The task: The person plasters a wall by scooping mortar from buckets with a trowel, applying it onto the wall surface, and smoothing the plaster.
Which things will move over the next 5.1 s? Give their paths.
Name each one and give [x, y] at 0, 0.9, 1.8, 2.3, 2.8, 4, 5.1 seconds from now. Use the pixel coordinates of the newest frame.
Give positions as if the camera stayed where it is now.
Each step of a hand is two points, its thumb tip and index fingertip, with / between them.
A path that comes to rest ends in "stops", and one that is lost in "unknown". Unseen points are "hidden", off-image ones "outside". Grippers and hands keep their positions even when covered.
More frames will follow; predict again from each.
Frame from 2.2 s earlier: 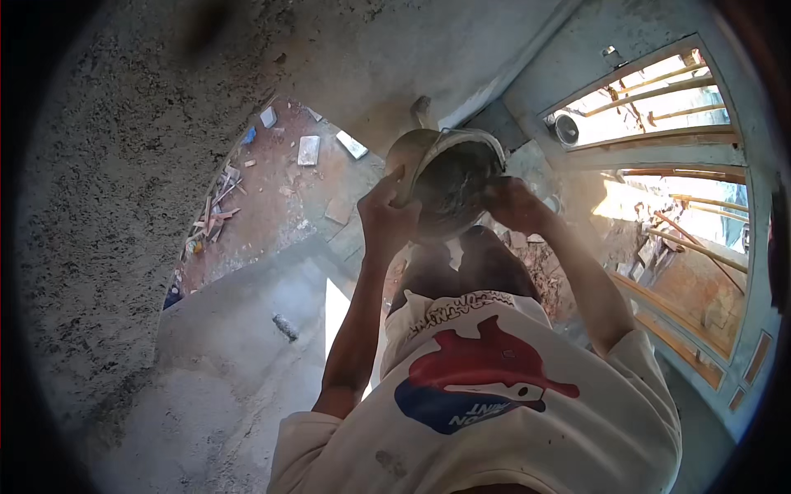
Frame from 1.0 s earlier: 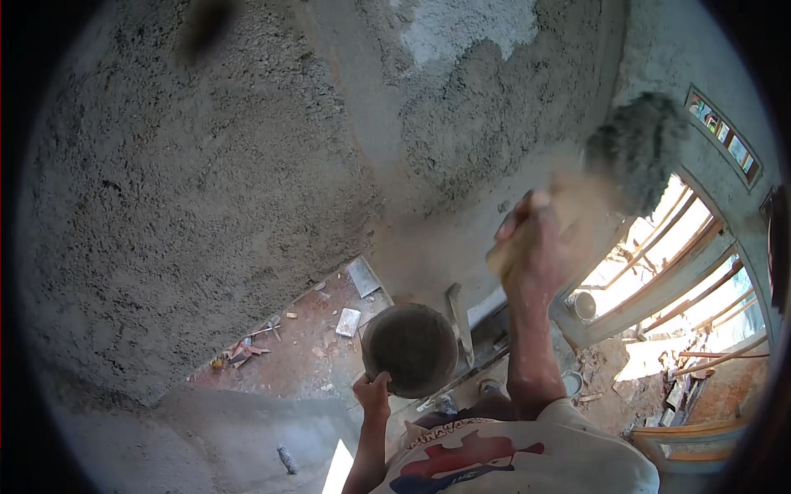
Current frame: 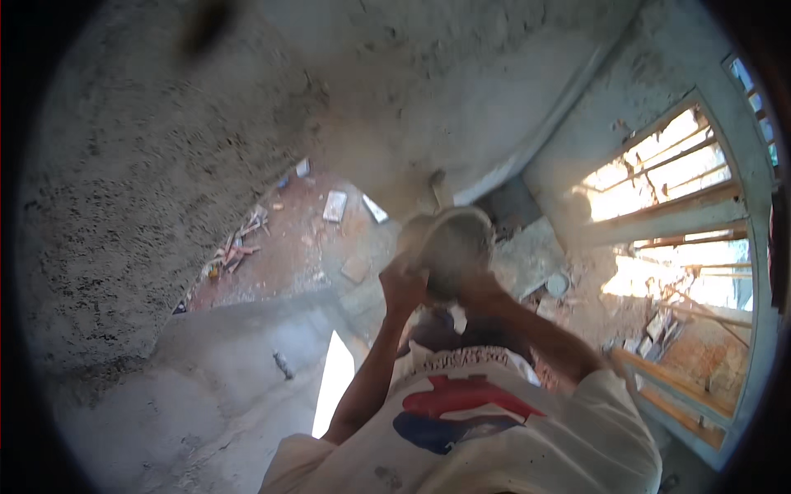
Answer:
steel trowel with wooden handle: [460, 266] [455, 254] [401, 46] [441, 264] [493, 239] [612, 94] [413, 62]
dark mortar bucket with wire handle: [452, 252] [448, 235] [348, 286] [434, 254] [483, 236] [379, 244] [332, 304]
left hand: [422, 268]/[413, 251] [416, 268]/[416, 268] [337, 320]/[338, 321] [402, 271]/[393, 270] [445, 244]/[439, 243] [355, 274]/[354, 271] [325, 336]/[323, 336]
right hand: [465, 298]/[463, 281] [468, 283]/[459, 289] [401, 112]/[416, 113] [443, 290]/[445, 284] [500, 262]/[506, 250] [576, 172]/[567, 114] [346, 47]/[355, 56]

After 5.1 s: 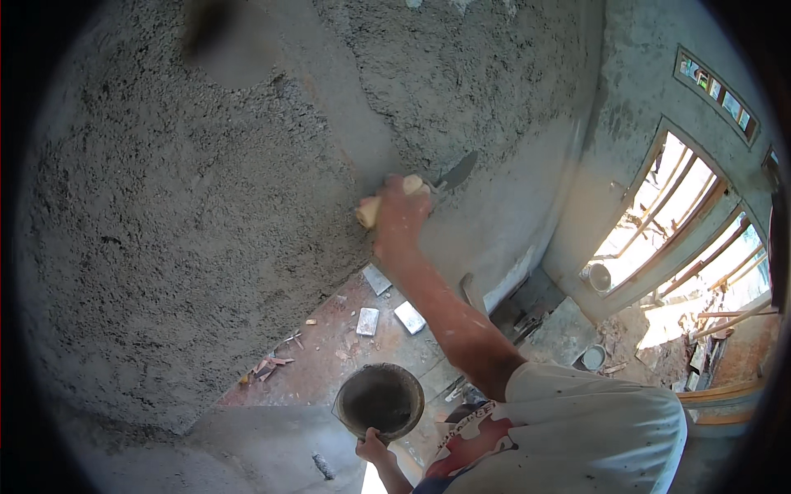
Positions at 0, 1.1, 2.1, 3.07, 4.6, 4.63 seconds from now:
steel trowel with wooden handle: [439, 184] [658, 123] [523, 307] [576, 256] [691, 107] [709, 104]
dark mortar bucket with wire handle: [379, 401] [384, 395] [509, 302] [568, 258] [421, 357] [412, 365]
left hand: [375, 430]/[372, 430] [375, 422]/[372, 419] [476, 304]/[464, 309] [544, 254]/[544, 241] [392, 372]/[392, 374] [387, 380]/[386, 382]
right hand: [390, 176]/[396, 183] [598, 110]/[604, 109] [532, 330]/[534, 320] [578, 283]/[580, 280] [662, 123]/[659, 117] [667, 110]/[666, 108]

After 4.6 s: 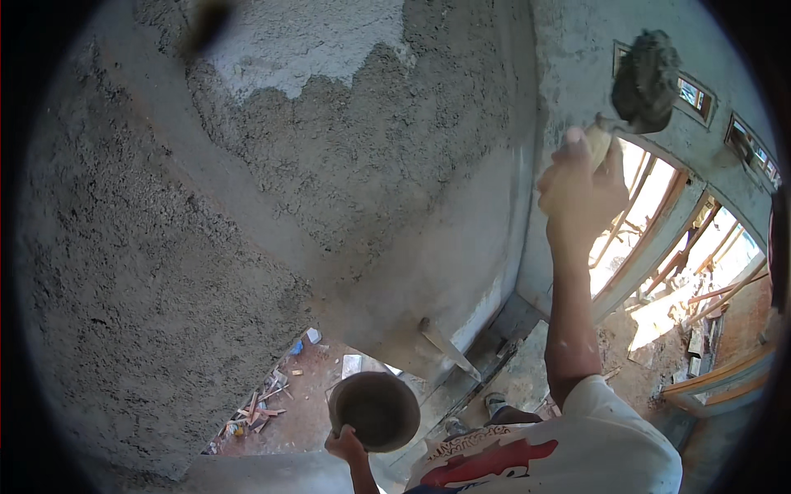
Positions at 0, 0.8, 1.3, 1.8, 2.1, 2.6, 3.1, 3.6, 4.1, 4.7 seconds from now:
steel trowel with wooden handle: [628, 109] [523, 362] [477, 349] [488, 332] [463, 381] [532, 254] [449, 197] [568, 352] [530, 393] [572, 437]
dark mortar bucket with wire handle: [373, 412] [405, 423] [481, 340] [481, 332] [464, 359] [381, 404] [368, 428] [364, 444] [401, 417] [435, 345]
left hand: [351, 428]/[351, 429] [359, 429]/[357, 429] [425, 345]/[420, 337] [439, 333]/[439, 324] [428, 354]/[423, 347] [360, 408]/[357, 408] [346, 447]/[346, 448] [342, 447]/[342, 448] [387, 405]/[384, 403] [461, 317]/[450, 318]
right hand: [568, 136]/[574, 130] [518, 387]/[523, 386] [484, 363]/[488, 353] [480, 351]/[484, 348] [485, 380]/[472, 398] [542, 272]/[523, 261] [437, 252]/[442, 248] [555, 385]/[562, 381] [527, 415]/[527, 419] [561, 443]/[560, 452]

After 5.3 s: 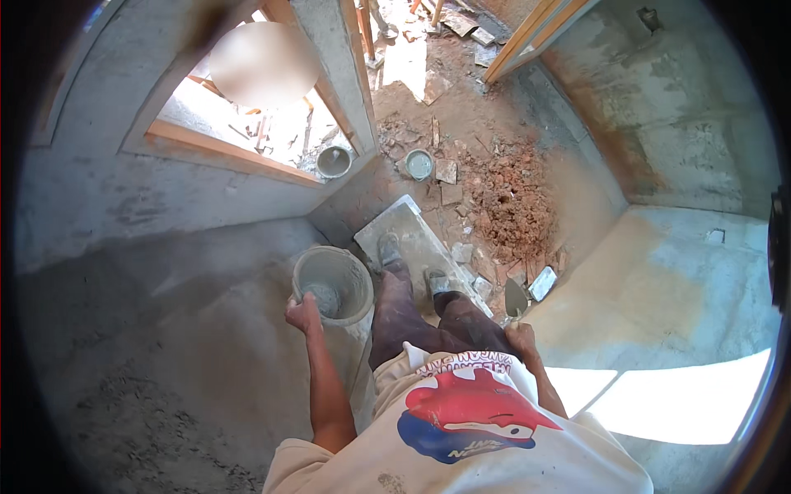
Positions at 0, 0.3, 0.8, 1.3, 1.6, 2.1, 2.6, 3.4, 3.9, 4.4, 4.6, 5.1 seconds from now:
steel trowel with wooden handle: [517, 304] [510, 316] [480, 333] [459, 332] [454, 332] [434, 323] [459, 337] [449, 346] [427, 361] [412, 360] [423, 363] [429, 357]
dark mortar bucket with wire handle: [331, 287] [336, 246] [339, 215] [354, 200] [385, 182] stops
grey bucket full of mortar: hidden hidden hidden hidden hidden [452, 112] [452, 112] [477, 228] [484, 324] [464, 334] stops
left hand: [308, 293]/[300, 294] [323, 244]/[313, 240] [361, 212]/[341, 207] [377, 186]/[357, 188] [367, 196]/[353, 199] [380, 269]/[360, 274] [423, 218]/[418, 217] [466, 243]/[465, 240] [467, 333]/[458, 330] [445, 344]/[438, 338] [441, 341]/[436, 337] [468, 333]/[467, 331]
right hand: [509, 328]/[513, 329] [495, 341]/[494, 346] [466, 352]/[468, 356] [444, 348]/[450, 355] [437, 345]/[443, 354] [420, 336]/[424, 346] [442, 345]/[444, 353] [434, 348]/[428, 352] [416, 349]/[411, 352] [408, 352]/[403, 353] [418, 351]/[413, 353] [429, 344]/[425, 342]

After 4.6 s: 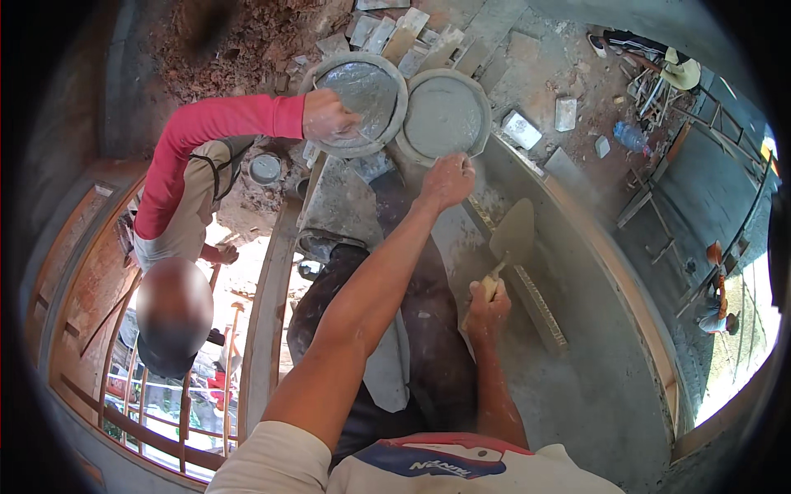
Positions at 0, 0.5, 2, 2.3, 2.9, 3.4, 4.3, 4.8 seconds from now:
steel trowel with wooden handle: [508, 247] [497, 230] [382, 93] [357, 116] [312, 265] [322, 255] [465, 125] [455, 155]
grey bucket full of mortar: [442, 117] [453, 114] [456, 105] stops
grey bucket full of mortar: [355, 104] [355, 104] [337, 118] [330, 155] [314, 284] [327, 267] stops
left hand: [470, 165]/[466, 161] [444, 93]/[439, 91] [335, 315]/[338, 308] [372, 342]/[368, 338] [412, 327]/[406, 329] [414, 320]/[405, 320] [385, 314]/[387, 315] [376, 300]/[386, 299]
right hand: [477, 283]/[480, 290] [465, 260]/[462, 265] [374, 120]/[374, 125] [360, 145]/[360, 154] [333, 291]/[339, 291] [344, 269]/[349, 260] [478, 158]/[492, 141] [484, 183]/[500, 186]

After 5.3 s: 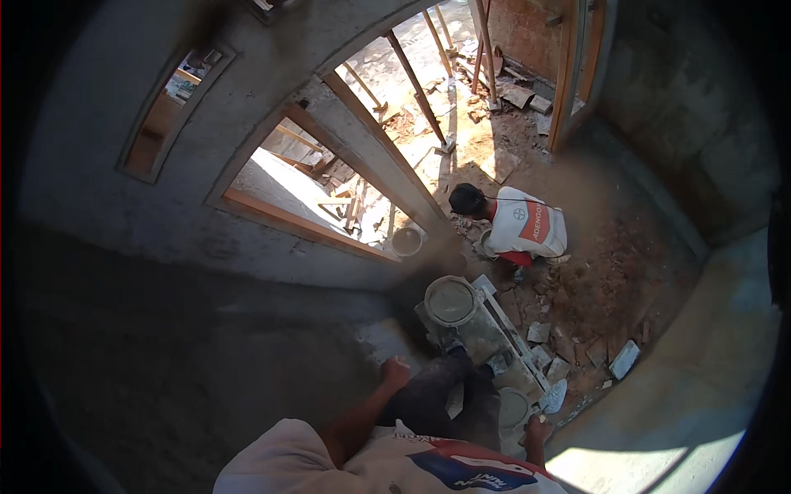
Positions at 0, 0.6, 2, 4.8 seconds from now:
steel trowel with wooden handle: [546, 405] [553, 363] hidden [463, 392]
left hand: [401, 366]/[401, 367] [393, 414]/[392, 413] outside outside
right hand: [530, 411]/[528, 416] [534, 363]/[541, 362] [542, 273]/[550, 264] [475, 380]/[473, 377]

